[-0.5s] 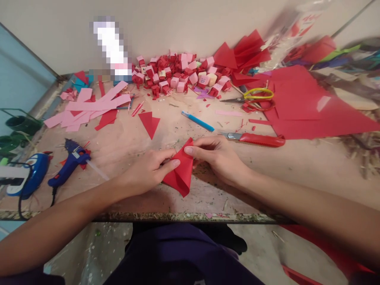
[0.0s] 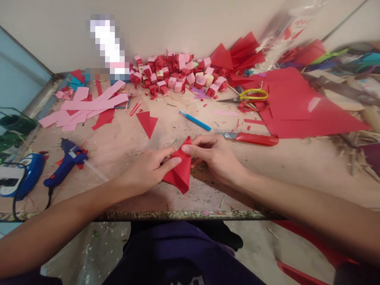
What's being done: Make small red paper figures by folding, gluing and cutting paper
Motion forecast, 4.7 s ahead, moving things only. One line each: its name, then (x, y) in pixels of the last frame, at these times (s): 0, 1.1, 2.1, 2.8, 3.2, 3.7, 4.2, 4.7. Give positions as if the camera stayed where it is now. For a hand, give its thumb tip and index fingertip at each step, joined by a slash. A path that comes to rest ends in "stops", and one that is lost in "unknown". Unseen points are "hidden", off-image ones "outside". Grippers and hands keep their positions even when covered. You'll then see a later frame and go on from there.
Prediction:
folded red paper: (180, 169) (179, 173) (177, 169) (180, 172) (182, 173) (179, 165) (178, 162) (172, 153)
left hand: (179, 157)/(175, 166) (178, 162)/(169, 172) (178, 157)/(169, 168) (179, 162)/(165, 172) (179, 164)/(164, 174) (175, 157)/(165, 168) (173, 153)/(161, 165) (167, 142)/(156, 156)
right hand: (179, 147)/(185, 153) (182, 144)/(187, 155) (179, 148)/(183, 159) (185, 144)/(191, 146) (192, 132)/(193, 142) (180, 153)/(184, 163) (177, 157)/(189, 170) (175, 158)/(183, 167)

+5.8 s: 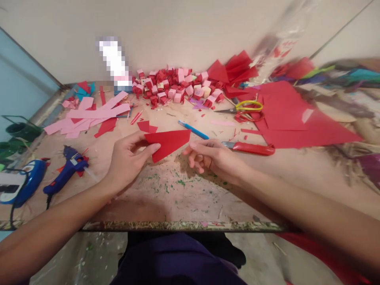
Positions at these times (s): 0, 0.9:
folded red paper: (166, 144) (173, 159)
left hand: (162, 143)/(160, 143) (164, 150)/(166, 146)
right hand: (186, 143)/(185, 153) (185, 150)/(176, 146)

